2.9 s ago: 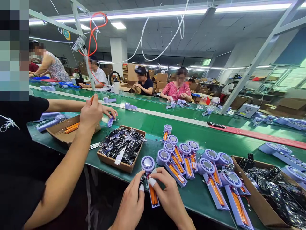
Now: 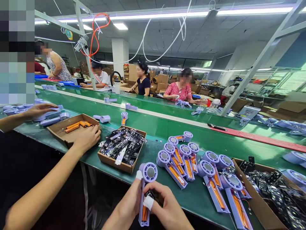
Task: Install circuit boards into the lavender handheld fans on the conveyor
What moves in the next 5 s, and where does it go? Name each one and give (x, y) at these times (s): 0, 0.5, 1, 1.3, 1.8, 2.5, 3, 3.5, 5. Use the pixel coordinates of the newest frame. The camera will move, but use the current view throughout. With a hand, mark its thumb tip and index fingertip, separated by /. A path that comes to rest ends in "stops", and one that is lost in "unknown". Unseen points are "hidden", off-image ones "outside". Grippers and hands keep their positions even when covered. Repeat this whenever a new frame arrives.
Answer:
lavender handheld fan: (147, 190) (147, 184) (151, 186) (151, 187) (152, 185) (145, 177) (147, 175) (152, 172) (150, 153)
black circuit board: (152, 195) (162, 188) (162, 200) (160, 204) (158, 203) (149, 195) (149, 190) (156, 182) (145, 158)
left hand: (141, 172)/(155, 181) (140, 177)/(146, 172) (142, 178)/(152, 176) (149, 185)/(154, 177) (149, 186)/(148, 176) (145, 183)/(141, 173) (150, 176)/(149, 173) (158, 175)/(158, 184) (138, 164)/(145, 165)
right hand: (146, 196)/(145, 189) (161, 187)/(156, 185) (154, 202)/(159, 219) (157, 193)/(157, 213) (155, 197)/(153, 200) (151, 203)/(148, 181) (148, 211)/(156, 177) (158, 186)/(156, 174) (207, 190)/(185, 172)

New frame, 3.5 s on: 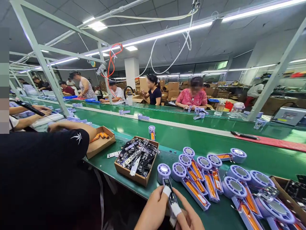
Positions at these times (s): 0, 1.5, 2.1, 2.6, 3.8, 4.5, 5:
lavender handheld fan: (167, 185) (164, 164) stops
black circuit board: (172, 197) (159, 169) stops
lavender handheld fan: (189, 185) (189, 185) (189, 185) (189, 185) (181, 182) (181, 190) (184, 191)
black circuit board: hidden (159, 181) (192, 216) (163, 194) (176, 191) (172, 187) (173, 192)
left hand: (174, 189)/(174, 200) (151, 175)/(158, 176) (202, 220)/outside (170, 198)/(168, 192) (180, 190)/(181, 192) (182, 187)/(180, 194) (186, 193)/(182, 197)
right hand: (175, 203)/(172, 189) (233, 213)/(203, 187) (220, 204)/(206, 195) (210, 194)/(201, 190) (192, 180)/(187, 173) (197, 186)/(189, 175) (184, 190)/(181, 201)

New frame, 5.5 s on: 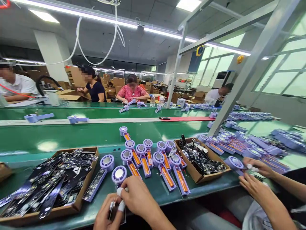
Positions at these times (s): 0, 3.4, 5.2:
lavender handheld fan: (120, 188) (125, 195) hidden

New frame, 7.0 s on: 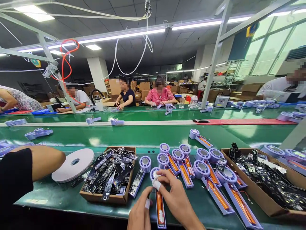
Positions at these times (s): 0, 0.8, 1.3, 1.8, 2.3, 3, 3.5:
black circuit board: (147, 196) (148, 197) (150, 197) (149, 200) (148, 203) (148, 202) (149, 200)
left hand: (145, 201)/(151, 188) (147, 199)/(147, 190) (149, 203)/(151, 194) unknown
right hand: (156, 182)/(152, 176) (159, 192)/(153, 192) (159, 190)/(155, 198) (154, 195)/(155, 195) (158, 194)/(154, 195) (158, 196)/(153, 195) (161, 194)/(153, 194)

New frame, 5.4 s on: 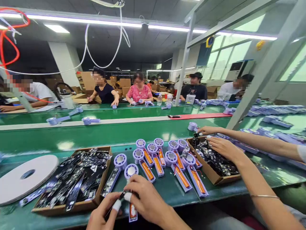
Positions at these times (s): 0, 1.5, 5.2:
lavender handheld fan: (132, 190) (133, 194) (137, 197)
black circuit board: (118, 201) (125, 200) (152, 224)
left hand: (120, 204)/(122, 195) (121, 209)/(127, 192) (141, 203)/(139, 196)
right hand: (134, 192)/(127, 189) (133, 193)/(129, 199) outside

